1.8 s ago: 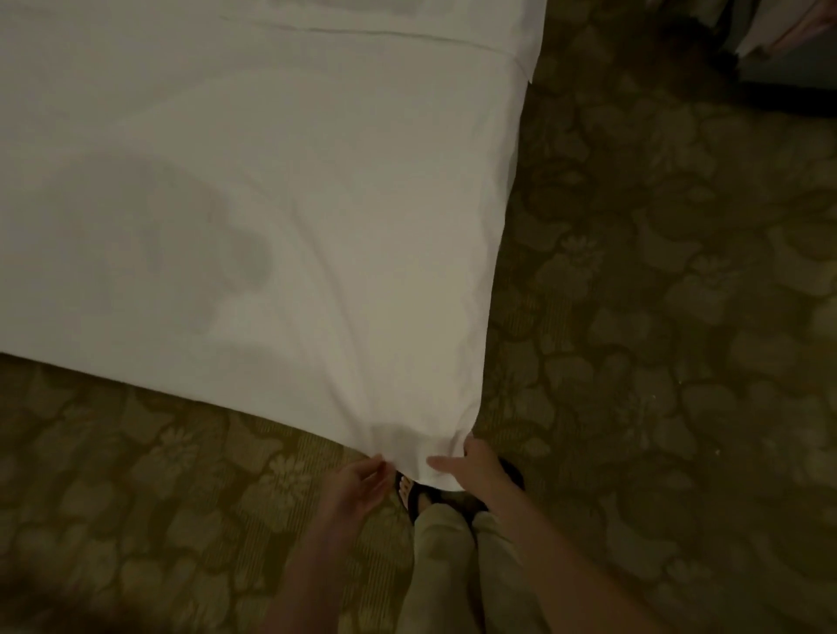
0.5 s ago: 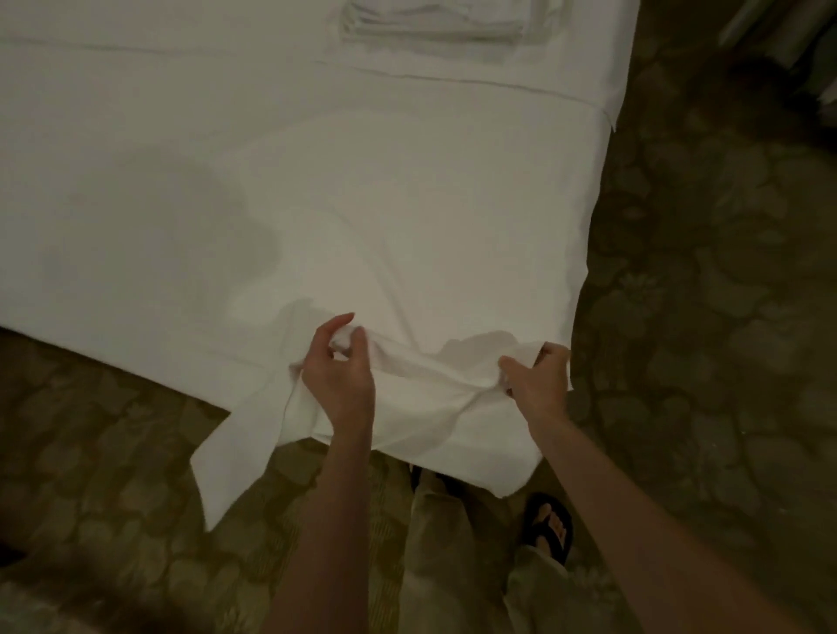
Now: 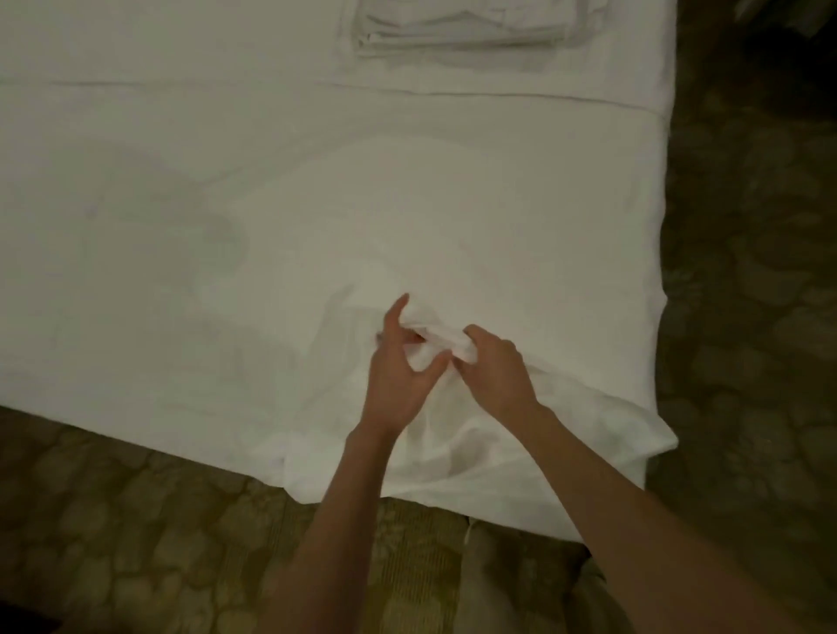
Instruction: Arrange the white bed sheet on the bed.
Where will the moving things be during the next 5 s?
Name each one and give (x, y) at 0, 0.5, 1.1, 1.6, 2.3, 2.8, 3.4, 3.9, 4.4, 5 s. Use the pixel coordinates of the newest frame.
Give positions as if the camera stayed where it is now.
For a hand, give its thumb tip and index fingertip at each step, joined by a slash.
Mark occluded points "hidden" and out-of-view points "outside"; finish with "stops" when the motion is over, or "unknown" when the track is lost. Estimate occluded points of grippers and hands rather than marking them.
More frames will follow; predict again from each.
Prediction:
white bed sheet: (314, 281) (319, 281) (378, 257) (517, 183) (530, 206) (519, 221) (547, 202) (533, 205) (524, 217) (483, 228)
left hand: (454, 350)/(411, 295) (330, 338)/(309, 336) (378, 132)/(362, 161) (624, 39)/(615, 51) (645, 114)/(636, 117) (624, 101)/(605, 113) (657, 92)/(637, 108) (597, 88)/(589, 95) (602, 97)/(590, 102) (626, 282)/(598, 243)
right hand: (454, 350)/(462, 345) (488, 321)/(489, 329) (509, 255)/(521, 280) (644, 219)/(640, 244) (658, 114)/(658, 122) (662, 129)/(662, 147) (667, 180)/(675, 188) (669, 128)/(663, 142) (658, 185)/(643, 197) (644, 281)/(630, 289)

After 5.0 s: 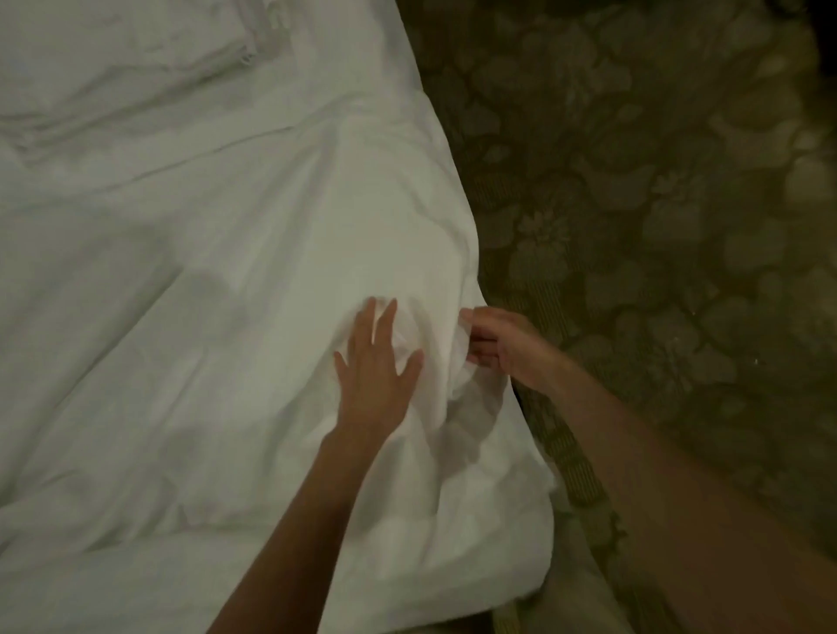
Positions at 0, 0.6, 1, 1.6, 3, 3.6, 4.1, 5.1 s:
white bed sheet: (235, 353) (253, 394) (273, 400) (206, 320) (206, 320) (206, 320) (206, 320) outside
left hand: (427, 339)/(389, 295) (517, 530)/(495, 473) (516, 588)/(513, 537) (538, 519)/(519, 511) unknown
right hand: (457, 315)/(451, 322) (548, 446)/(546, 472) (545, 496)/(558, 523) (565, 460)/(576, 415) unknown

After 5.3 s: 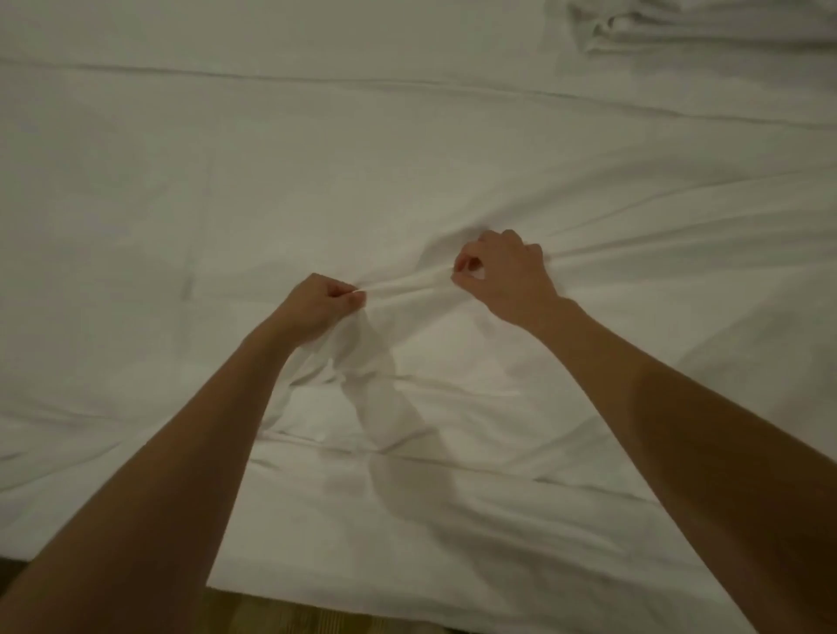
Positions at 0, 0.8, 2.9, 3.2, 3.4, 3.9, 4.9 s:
white bed sheet: (392, 301) (406, 289) (605, 281) (615, 282) (606, 280) (576, 290) (462, 321)
left hand: (363, 294)/(359, 316) (412, 259)/(398, 271) unknown
right hand: (454, 267)/(460, 266) (431, 241)/(452, 225) outside outside outside (743, 146)/(779, 98) (489, 511)/(503, 491)

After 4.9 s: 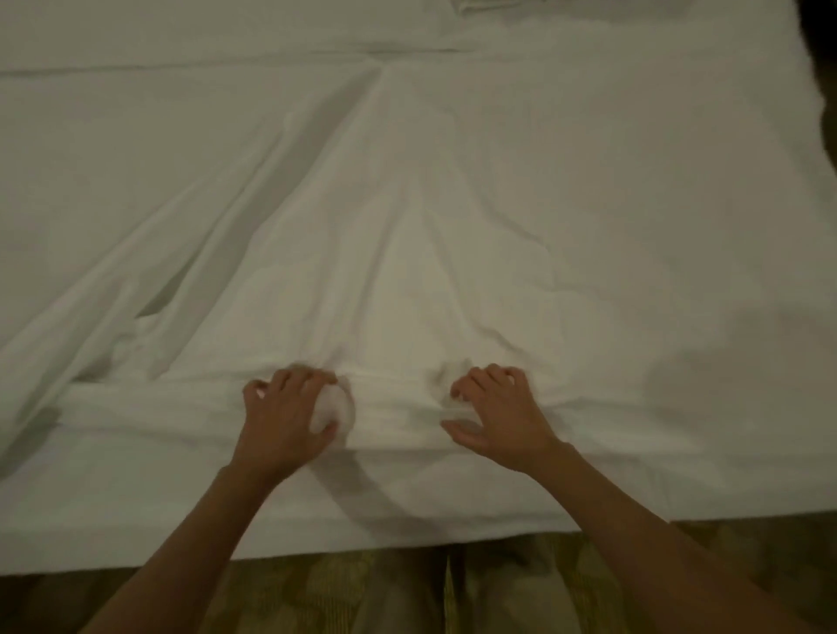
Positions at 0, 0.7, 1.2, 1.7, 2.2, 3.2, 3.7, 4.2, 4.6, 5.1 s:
white bed sheet: (392, 255) (386, 281) (418, 285) (427, 309) (444, 298) (457, 293) (506, 287) (529, 300) (494, 299) (528, 292)
left hand: (334, 427)/(328, 387) (330, 419)/(325, 402) (328, 425)/(321, 404) (302, 467)/(310, 484) (357, 465)/(372, 479) (421, 467)/(423, 452) (553, 457)/(547, 442) (485, 477)/(490, 439) (354, 460)/(368, 455) (555, 450)/(570, 432)
right hand: (445, 417)/(458, 402) (469, 427)/(476, 410) (474, 424)/(474, 417) (465, 459)/(474, 442) (506, 449)/(486, 425) (579, 479)/(579, 460) (655, 443)/(659, 436) (675, 464)/(679, 454) (660, 476)/(648, 456) (702, 439)/(709, 453)

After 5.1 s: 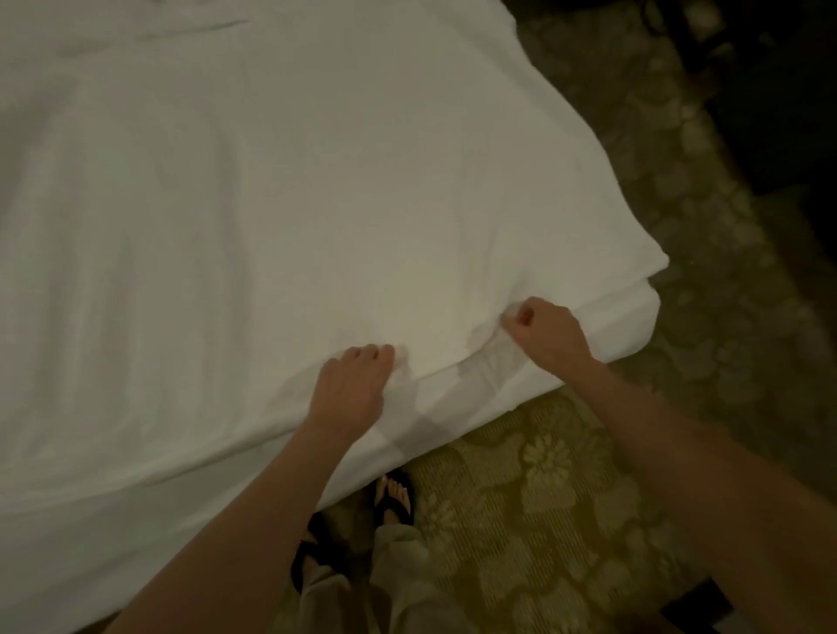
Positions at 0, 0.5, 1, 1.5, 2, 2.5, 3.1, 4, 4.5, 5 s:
white bed sheet: (281, 229) (324, 218) (149, 316) (149, 316) (149, 316) (149, 316) (149, 316) outside outside outside
left hand: (372, 376)/(385, 353) (420, 380)/(418, 377) (174, 135)/(162, 157) unknown
right hand: (502, 315)/(515, 326) (602, 311)/(603, 321) (386, 147)/(406, 138) unknown

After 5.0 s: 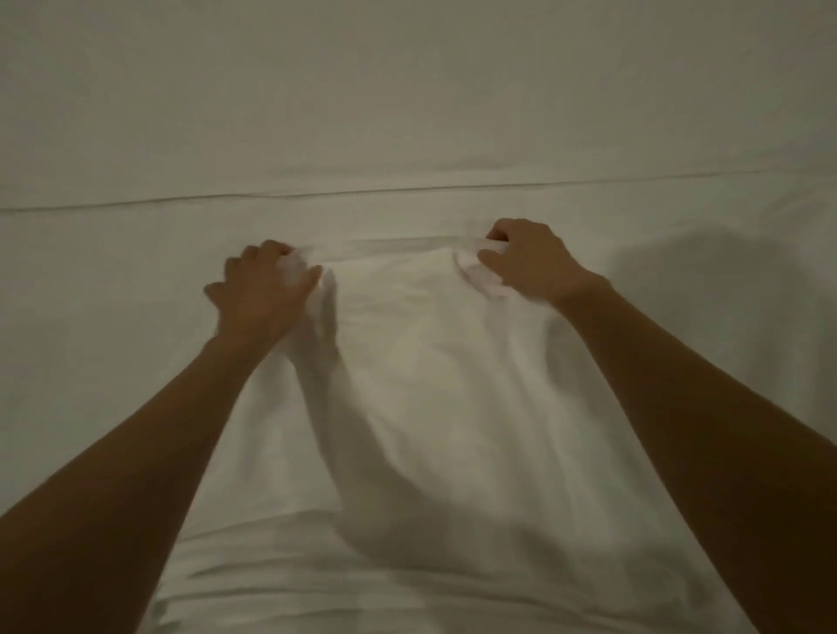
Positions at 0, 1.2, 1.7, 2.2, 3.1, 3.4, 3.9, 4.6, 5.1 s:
white bed sheet: (405, 399) (543, 345) (566, 333) (567, 352) (519, 409) (513, 451) (551, 492) (599, 530) (652, 500)
right hand: (481, 250)/(486, 245) (608, 181)/(612, 195) (787, 174)/(797, 187) (702, 196)/(732, 157) (598, 482)/(613, 427) (584, 603)/(585, 555) (627, 611)/(627, 605) outside outside

